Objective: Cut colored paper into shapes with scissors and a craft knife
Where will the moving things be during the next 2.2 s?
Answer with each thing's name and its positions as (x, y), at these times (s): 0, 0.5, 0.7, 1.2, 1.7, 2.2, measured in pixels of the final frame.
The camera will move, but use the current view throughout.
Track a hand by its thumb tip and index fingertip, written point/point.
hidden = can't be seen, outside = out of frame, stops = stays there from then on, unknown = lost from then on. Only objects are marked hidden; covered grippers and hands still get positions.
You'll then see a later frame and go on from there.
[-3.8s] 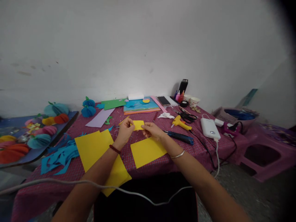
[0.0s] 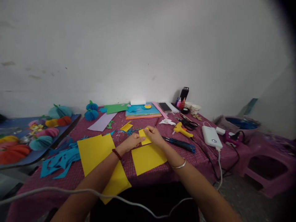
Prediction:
small folded yellow paper: (145, 137) (147, 133) (146, 133) (141, 137) (143, 122) (139, 127)
left hand: (147, 137)/(140, 144) (147, 140)/(143, 144) (145, 136)/(142, 142) (140, 130)/(137, 135) (125, 116)/(123, 118) (136, 128)/(134, 131)
right hand: (144, 129)/(146, 134) (148, 126)/(150, 131) (147, 127)/(148, 131) (140, 135)/(143, 136) (143, 122)/(144, 123) (141, 124)/(140, 126)

